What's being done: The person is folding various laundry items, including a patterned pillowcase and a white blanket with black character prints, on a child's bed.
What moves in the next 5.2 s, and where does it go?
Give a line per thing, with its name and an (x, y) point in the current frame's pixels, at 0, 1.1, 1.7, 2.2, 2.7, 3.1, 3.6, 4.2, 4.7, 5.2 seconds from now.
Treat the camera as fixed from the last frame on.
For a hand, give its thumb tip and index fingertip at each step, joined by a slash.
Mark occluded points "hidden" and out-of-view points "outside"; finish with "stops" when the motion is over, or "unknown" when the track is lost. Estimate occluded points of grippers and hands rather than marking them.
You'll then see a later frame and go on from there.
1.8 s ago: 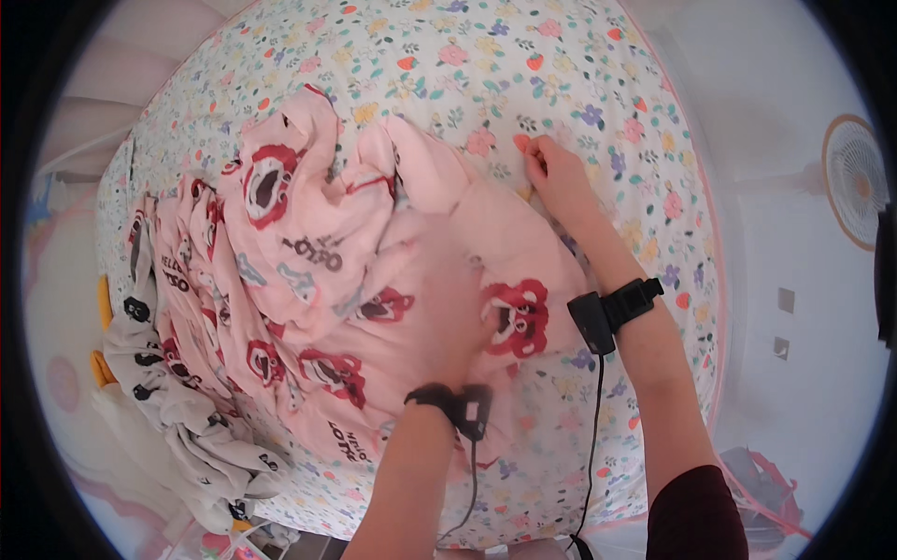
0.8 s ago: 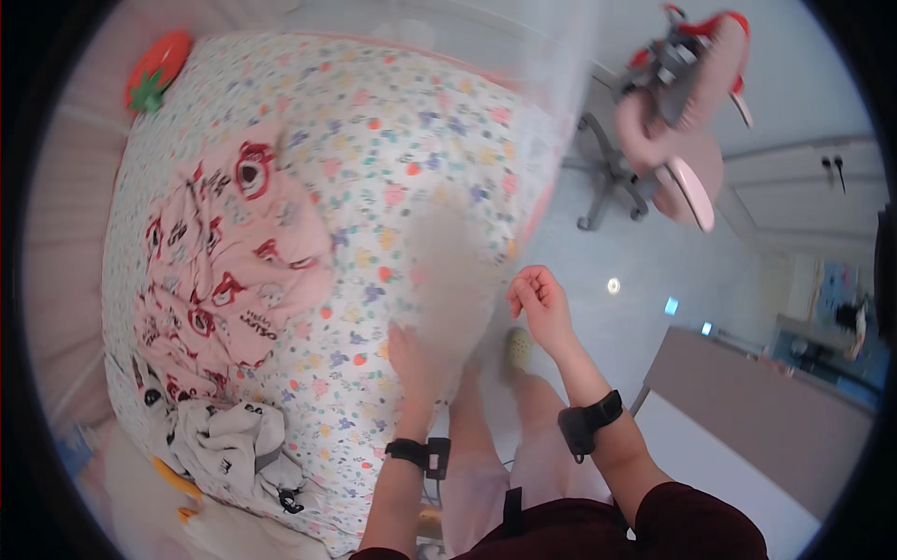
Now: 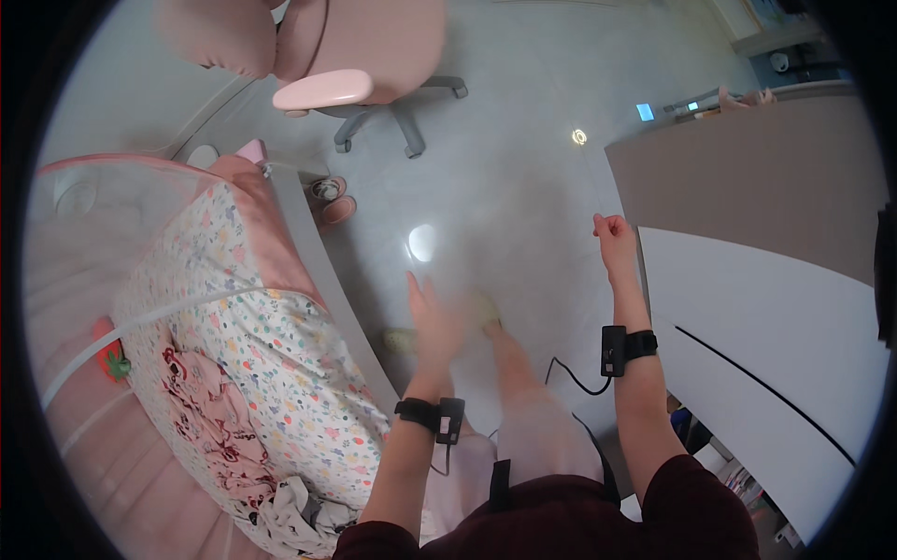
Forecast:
pink bear-print sheet: (217, 420) (217, 420) (228, 420) (255, 423) (255, 464) (207, 539) (168, 447) (224, 524) (268, 491) outside
left hand: (453, 298)/(427, 277) (275, 425)/(263, 431) (249, 427)/(240, 437) (338, 421)/(347, 421) (352, 470)/(362, 457) (283, 559)/(281, 555) (188, 487)/(179, 488) outside outside/(371, 556) outside
right hand: (592, 223)/(597, 221) (264, 369)/(255, 357) (250, 377)/(242, 376) (320, 366)/(325, 352) (321, 388)/(306, 375) unknown

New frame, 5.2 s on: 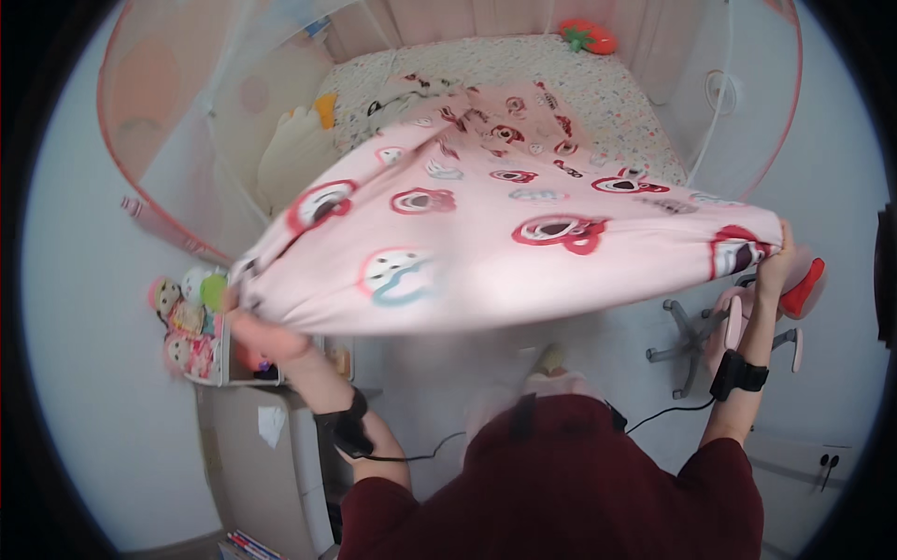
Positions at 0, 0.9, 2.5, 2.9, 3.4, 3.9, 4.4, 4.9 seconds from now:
pink bear-print sheet: (498, 224) (505, 154) (561, 191) (553, 173) (542, 169) (548, 202) (546, 150) (554, 167)
left hand: (234, 295)/(244, 264) (303, 167)/(324, 154) (591, 265)/(587, 275) (515, 200)/(505, 192) (498, 151)/(492, 145) (508, 175)/(501, 177) (506, 147)/(508, 143) (534, 132)/(528, 119)
right hand: (766, 231)/(765, 220) (722, 118)/(718, 104) (658, 247)/(656, 249) (600, 202)/(599, 203) (532, 139)/(526, 134) (621, 167)/(621, 166) (563, 149)/(565, 145) (562, 135)/(567, 125)

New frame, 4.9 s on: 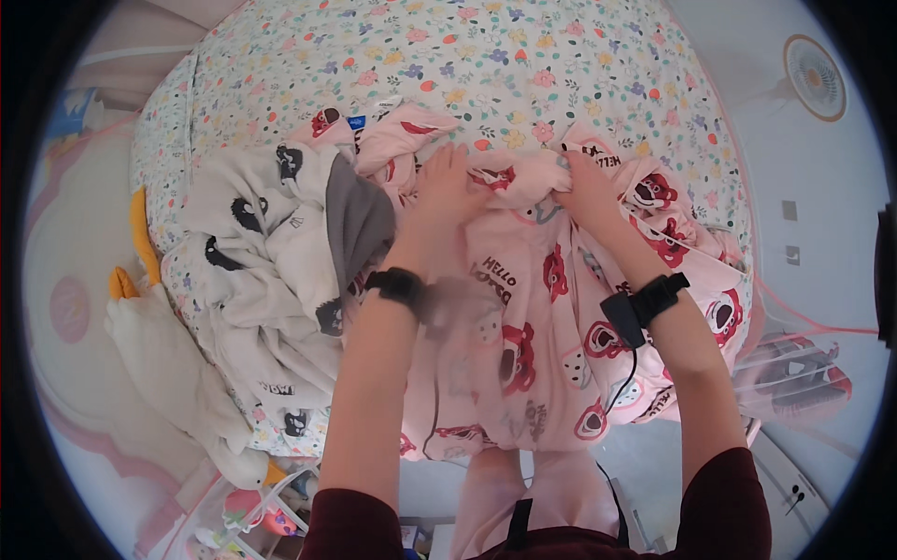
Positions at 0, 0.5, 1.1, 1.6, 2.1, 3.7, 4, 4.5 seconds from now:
pink bear-print sheet: (547, 301) (541, 298) (546, 349) (552, 413) outside outside outside outside
left hand: (486, 187)/(464, 149) (500, 268)/(484, 237) (528, 495)/(516, 473) (520, 550)/(514, 532) outside unknown
right hand: (555, 189)/(565, 157) (539, 220)/(535, 192) (655, 372)/(669, 357) (583, 432)/(580, 417) outside unknown

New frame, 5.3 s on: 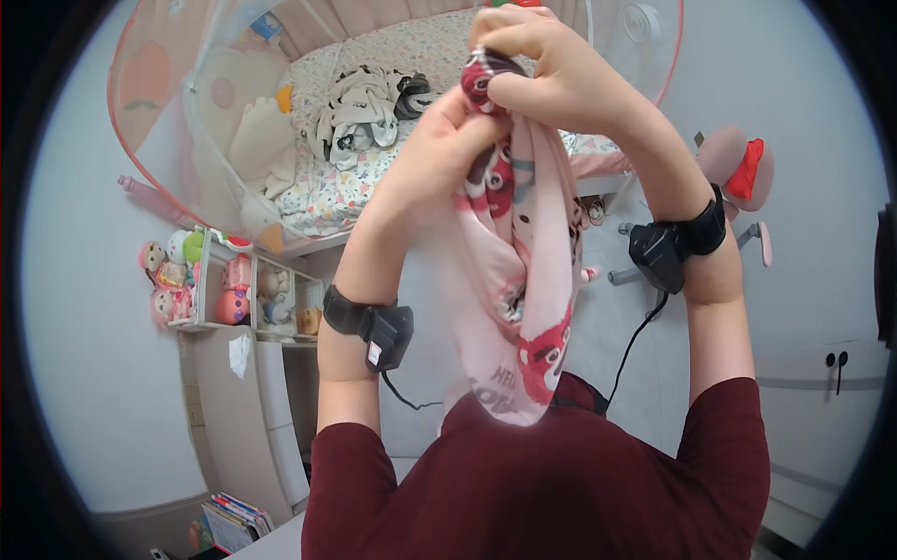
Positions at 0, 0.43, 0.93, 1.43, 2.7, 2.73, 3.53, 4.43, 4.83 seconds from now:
pink bear-print sheet: (512, 238) (476, 217) (480, 193) (493, 181) outside outside (489, 138) (475, 102) (480, 111)
left hand: (506, 126)/(516, 102) (411, 92)/(414, 75) (376, 40)/outside (397, 255)/(412, 248) outside outside (454, 182)/(460, 186) (463, 118)/(457, 117) (438, 127)/(424, 136)
right hand: (487, 83)/(467, 52) (514, 332)/(533, 261) (446, 139)/(436, 101) (401, 49)/(399, 39) outside outside (512, 149)/(521, 148) (522, 100)/(519, 104) (533, 102)/(545, 104)

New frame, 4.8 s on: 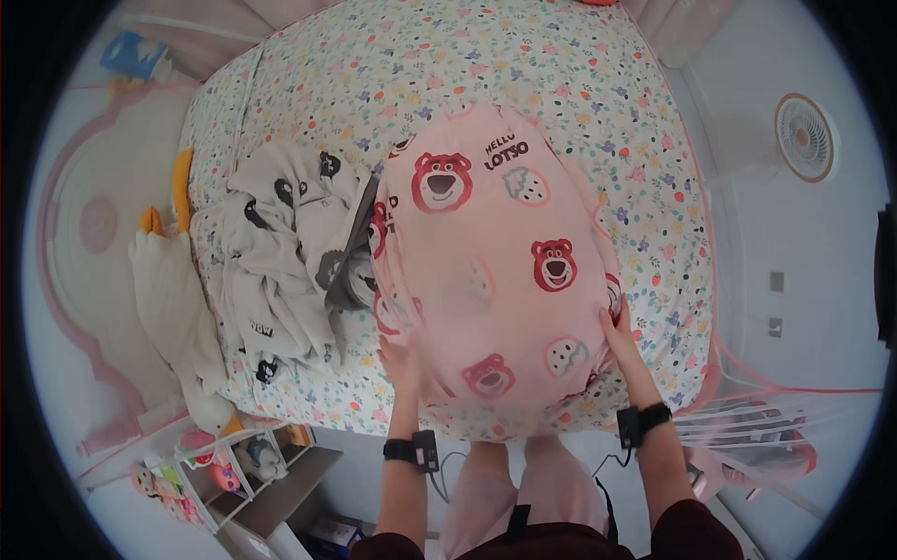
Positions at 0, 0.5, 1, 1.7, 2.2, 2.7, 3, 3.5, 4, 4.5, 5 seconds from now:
pink bear-print sheet: (493, 259) (485, 261) (631, 54) (633, 77) (637, 87) (636, 163) stops
left hand: (414, 339)/(391, 338) (470, 359)/(475, 354) (571, 111)/(558, 102) (595, 109)/(577, 104) (580, 69)/(571, 77) (625, 120)/(617, 87) (611, 204)/(592, 161) (606, 390)/(622, 353) (602, 393)/(621, 355) (618, 407)/(640, 382) (611, 367)/(613, 342)
right hand: (599, 313)/(617, 296) (537, 355)/(537, 344) (717, 138)/(695, 97) (678, 119)/(685, 121) (677, 140)/(678, 139) (641, 130)/(668, 109) (622, 190)/(653, 173) (669, 289)/(694, 287) (683, 375)/(699, 375) (696, 382)/(703, 375) (645, 281)/(664, 259)

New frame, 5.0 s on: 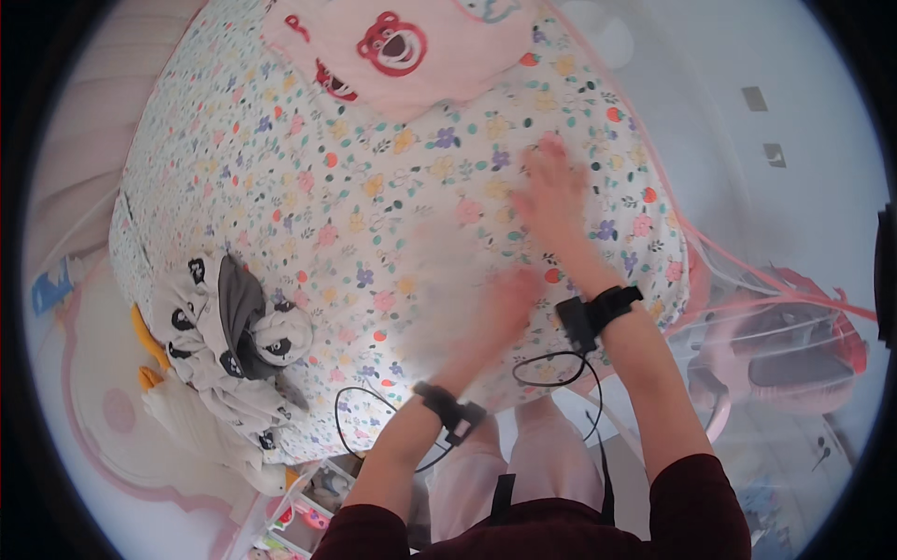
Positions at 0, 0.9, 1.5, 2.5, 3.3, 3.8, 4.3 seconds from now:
left hand: (536, 324)/(528, 289) (383, 351)/(335, 335) (405, 404)/(363, 370) (473, 412)/(466, 391) (441, 412)/(416, 397) (363, 418)/(335, 407) (357, 442)/(333, 425)
right hand: (532, 197)/(544, 154) (342, 261)/(332, 225) (455, 345)/(450, 343) (589, 424)/(591, 410) (461, 412)/(464, 395) (386, 407)/(380, 387) (325, 421)/(318, 388)

